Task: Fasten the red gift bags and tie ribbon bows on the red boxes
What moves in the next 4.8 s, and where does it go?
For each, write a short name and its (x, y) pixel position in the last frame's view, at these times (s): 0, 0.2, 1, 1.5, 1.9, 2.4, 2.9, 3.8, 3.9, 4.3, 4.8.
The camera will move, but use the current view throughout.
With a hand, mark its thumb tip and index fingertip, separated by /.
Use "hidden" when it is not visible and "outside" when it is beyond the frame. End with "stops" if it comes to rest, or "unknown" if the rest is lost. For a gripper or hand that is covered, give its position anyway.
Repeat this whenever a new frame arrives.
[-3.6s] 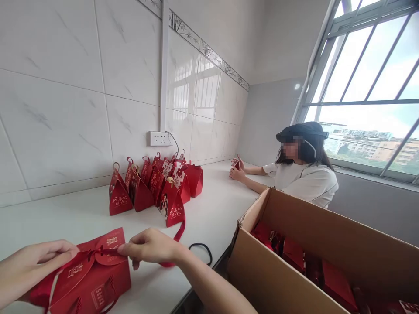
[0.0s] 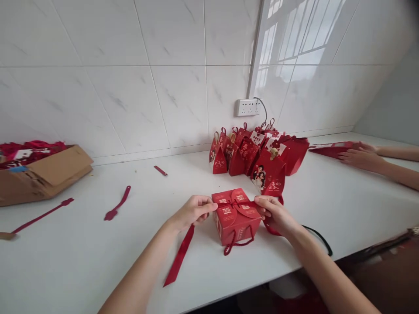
right hand: (253, 198)/(264, 213) (255, 198)/(268, 213) (254, 202)/(266, 213) (257, 207)/(269, 223) (258, 203)/(272, 218) (265, 201)/(270, 217) (241, 202)/(245, 216) (253, 205)/(257, 209) (253, 212)/(264, 219) (249, 201)/(249, 207) (241, 199)/(233, 202)

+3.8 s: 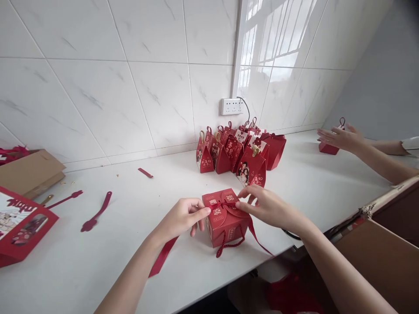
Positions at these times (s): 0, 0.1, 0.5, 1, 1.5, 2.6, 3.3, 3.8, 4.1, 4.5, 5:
red square gift box with cord handles: (225, 217) (225, 216) (225, 215) (224, 214) (224, 215) (227, 220) (226, 221) (226, 221) (225, 221) (227, 225) (227, 227)
red satin ribbon: (223, 203) (223, 203) (224, 198) (220, 196) (219, 196) (219, 196) (220, 194) (219, 195) (220, 195) (220, 199) (219, 200)
left hand: (211, 207)/(203, 219) (211, 208)/(202, 220) (212, 208)/(207, 220) (211, 209)/(205, 214) (208, 202)/(201, 215) (220, 199)/(226, 202) (224, 183)/(222, 186) (226, 182)/(219, 188) (221, 184)/(215, 188) (218, 190)/(216, 196) (219, 200)/(221, 203)
right hand: (237, 198)/(242, 202) (237, 205)/(248, 211) (233, 194)/(234, 200) (226, 193)/(219, 197) (220, 199)/(221, 195) (223, 196)/(218, 199) (223, 198)/(220, 200) (221, 199)/(219, 203) (219, 196)/(218, 200) (219, 196)/(218, 199) (222, 195)/(222, 200)

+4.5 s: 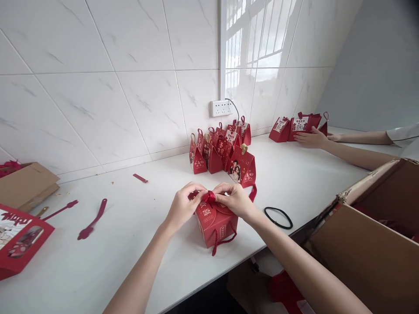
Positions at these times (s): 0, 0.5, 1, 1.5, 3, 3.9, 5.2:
red satin ribbon: (210, 197) (209, 198) (211, 199) (211, 196) (212, 199) (214, 201) (213, 205)
left hand: (208, 189)/(207, 195) (209, 198)/(211, 201) (208, 194)/(211, 207) (209, 194)/(210, 202) (206, 198)/(202, 204) (205, 204)/(199, 214) (206, 208)/(202, 224)
right hand: (208, 194)/(208, 197) (211, 193)/(212, 198) (213, 194)/(214, 198) (214, 194)/(216, 197) (219, 200)/(218, 205) (225, 204)/(227, 206) (220, 205)/(228, 211)

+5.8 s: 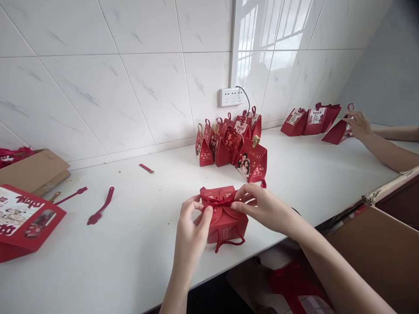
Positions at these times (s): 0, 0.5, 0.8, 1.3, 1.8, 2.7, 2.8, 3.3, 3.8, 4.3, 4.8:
red square gift box with cord handles: (223, 215) (222, 216) (223, 215) (223, 218) (222, 218) (224, 222) (225, 222) (225, 227) (225, 228) stops
red satin ribbon: (220, 201) (218, 201) (220, 201) (220, 204) (218, 206) (220, 210) (221, 210) (222, 215) (223, 216) stops
left hand: (209, 205)/(206, 214) (207, 203)/(206, 214) (207, 204)/(206, 212) (208, 208)/(207, 210) (210, 209)/(210, 210) (206, 207)/(202, 224) (207, 207)/(202, 225) (205, 213)/(194, 233) (211, 211)/(197, 228) (214, 215)/(214, 207) (213, 213)/(212, 196)
right hand: (232, 204)/(236, 205) (233, 202)/(235, 206) (233, 197)/(236, 205) (231, 207)/(236, 211) (226, 209)/(231, 210) (235, 205)/(240, 213) (238, 206)/(243, 216) (239, 207)/(244, 209) (241, 198)/(239, 199) (227, 189)/(227, 188) (247, 190)/(258, 214)

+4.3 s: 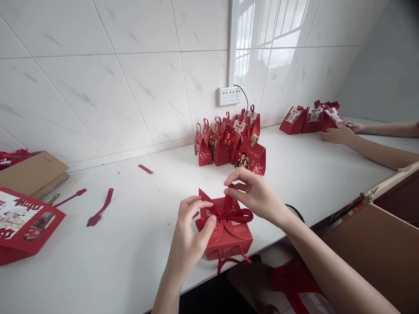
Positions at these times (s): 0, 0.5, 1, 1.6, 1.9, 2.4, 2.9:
left hand: (213, 214)/(213, 207) (212, 212)/(211, 196) (205, 205)/(192, 229) (206, 219)/(203, 233) (206, 221)/(204, 234) (204, 222)/(207, 227) (198, 213)/(204, 208)
right hand: (226, 188)/(226, 187) (246, 190)/(257, 212) (239, 206)/(249, 218) (243, 206)/(259, 229) (242, 207)/(260, 227) (248, 207)/(261, 227) (255, 206)/(257, 226)

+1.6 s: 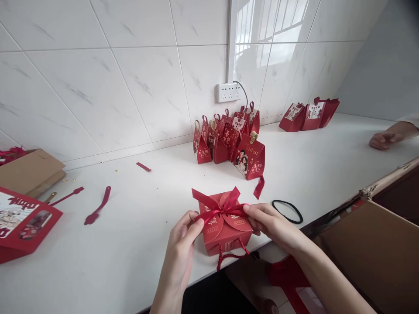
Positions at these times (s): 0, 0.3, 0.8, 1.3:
left hand: (204, 218)/(201, 232) (204, 220)/(202, 233) (202, 220)/(205, 225) (196, 211)/(202, 206)
right hand: (242, 204)/(258, 227) (240, 205)/(259, 225) (247, 205)/(260, 225) (254, 204)/(256, 224)

